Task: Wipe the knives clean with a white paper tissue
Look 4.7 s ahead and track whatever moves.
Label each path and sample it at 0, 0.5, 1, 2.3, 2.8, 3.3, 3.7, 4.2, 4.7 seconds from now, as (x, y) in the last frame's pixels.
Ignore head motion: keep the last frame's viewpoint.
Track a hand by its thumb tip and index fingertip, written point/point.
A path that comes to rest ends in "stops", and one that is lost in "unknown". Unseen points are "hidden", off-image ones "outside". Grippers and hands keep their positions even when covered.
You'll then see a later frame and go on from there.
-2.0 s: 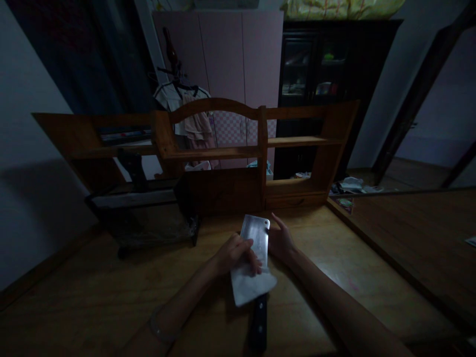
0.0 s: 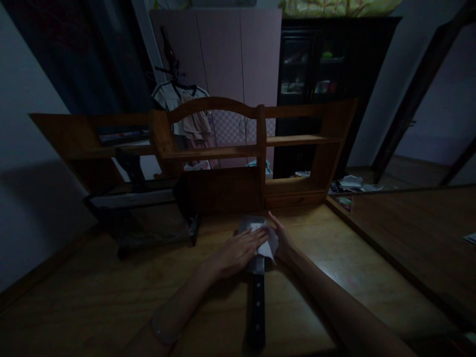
white paper tissue: (263, 242) (259, 223) (248, 222) (250, 230) (262, 240) (258, 237) (246, 237) (267, 251) (258, 260)
left hand: (259, 248)/(271, 237) (259, 236)/(265, 222) (247, 231)/(252, 223) (253, 239)/(254, 235) (260, 252)/(270, 241) (258, 247)/(261, 240) (256, 245)/(249, 252) (263, 254)/(260, 257) (256, 245)/(251, 255)

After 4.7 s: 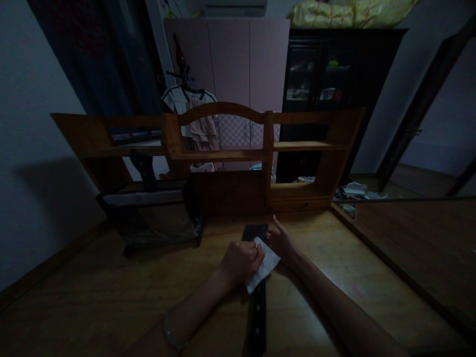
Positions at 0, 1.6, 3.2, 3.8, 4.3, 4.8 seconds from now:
steel cleaver with black handle: (258, 274) (258, 273) (271, 265) (271, 265) hidden hidden
white paper tissue: (263, 264) (271, 283) (272, 276) (274, 282) (261, 268) (274, 250)
left hand: (260, 248)/(255, 258) (275, 265)/(269, 270) (266, 267)/(278, 275) (277, 276)/(292, 285) (258, 252)/(271, 258) (268, 258)/(282, 242)
right hand: (273, 218)/(264, 231) (274, 218)/(267, 232) (283, 219)/(277, 223) (283, 220)/(279, 225) unknown

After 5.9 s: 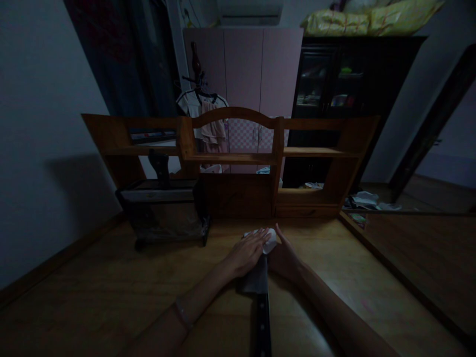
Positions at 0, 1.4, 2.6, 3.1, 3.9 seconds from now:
white paper tissue: (264, 239) (264, 241) (255, 244) (269, 255) (265, 242)
left hand: (264, 246)/(273, 233) (264, 250)/(273, 237) (263, 248)/(255, 251) (272, 258)/(271, 253) (267, 247)/(272, 236)
right hand: (276, 226)/(258, 237) (275, 227)/(259, 237) (276, 227)/(258, 238) (276, 227)/(266, 244) (275, 227)/(261, 234)

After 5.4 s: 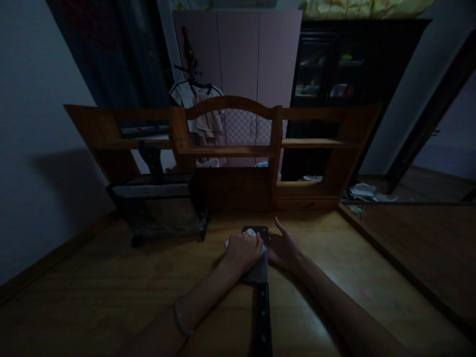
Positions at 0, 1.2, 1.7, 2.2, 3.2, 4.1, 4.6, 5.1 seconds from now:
white paper tissue: (248, 239) (266, 248) (261, 232) (257, 233) (267, 247) (241, 246) (261, 251) (251, 250)
left hand: (260, 237)/(253, 244) (271, 247)/(271, 244) (268, 241)/(271, 228) (267, 240)/(265, 230) (270, 252)/(271, 245) (260, 248)/(257, 254) (274, 260)/(274, 252) (269, 259)/(265, 262)

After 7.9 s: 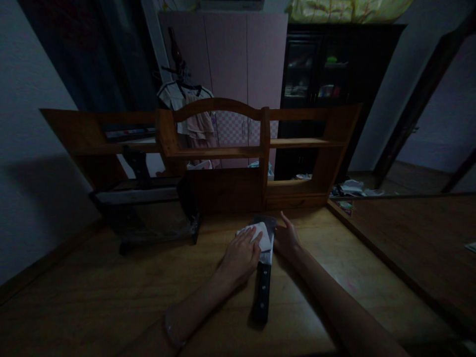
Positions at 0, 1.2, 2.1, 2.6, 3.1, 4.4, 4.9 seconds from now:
white paper tissue: (257, 235) (267, 244) (253, 245) (273, 254) (262, 248) (267, 253) (262, 251)
left hand: (259, 244)/(264, 233) (268, 254)/(272, 243) (262, 256)/(258, 260) (273, 267)/(279, 255) (268, 260)/(267, 254) (275, 271)/(273, 263) unknown

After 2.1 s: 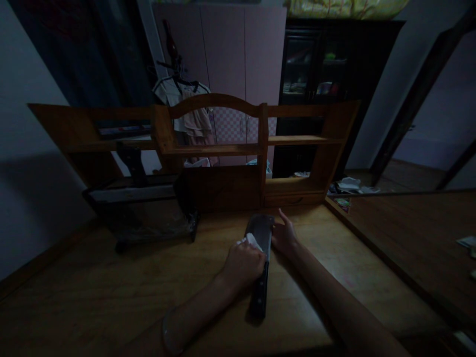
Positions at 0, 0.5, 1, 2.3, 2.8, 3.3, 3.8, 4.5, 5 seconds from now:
steel cleaver with black handle: (260, 258) (260, 258) (259, 259) (259, 257) (260, 258) (261, 257) (260, 257) (254, 264) (252, 268)
white paper tissue: (251, 242) (271, 251) (260, 245) (265, 250) (260, 248) (256, 247) (258, 233) (258, 224) (255, 222)
left hand: (260, 253)/(256, 257) (271, 264)/(277, 252) (266, 257)/(265, 251) (273, 268)/(271, 260) unknown
right hand: (277, 211)/(268, 219) (277, 212)/(268, 221) (278, 210)/(270, 219) (280, 211)/(271, 220) (279, 211)/(271, 220) (279, 211)/(271, 219) (277, 210)/(269, 217) (269, 212)/(255, 218) (266, 213)/(248, 220)

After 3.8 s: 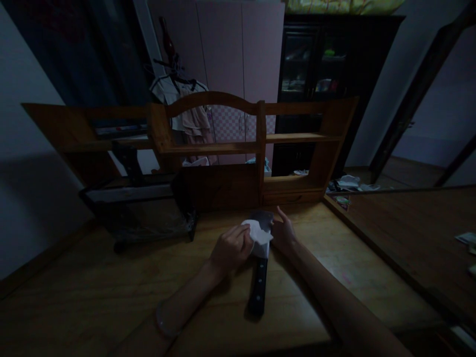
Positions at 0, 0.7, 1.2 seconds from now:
steel cleaver with black handle: (259, 256) (253, 263) (250, 267)
white paper tissue: (257, 232) (256, 223) (253, 220)
left hand: (249, 236)/(254, 232) (253, 239)/(259, 225) (255, 237)/(260, 220)
right hand: (275, 209)/(267, 216) (268, 211)/(253, 216) (265, 212)/(246, 219)

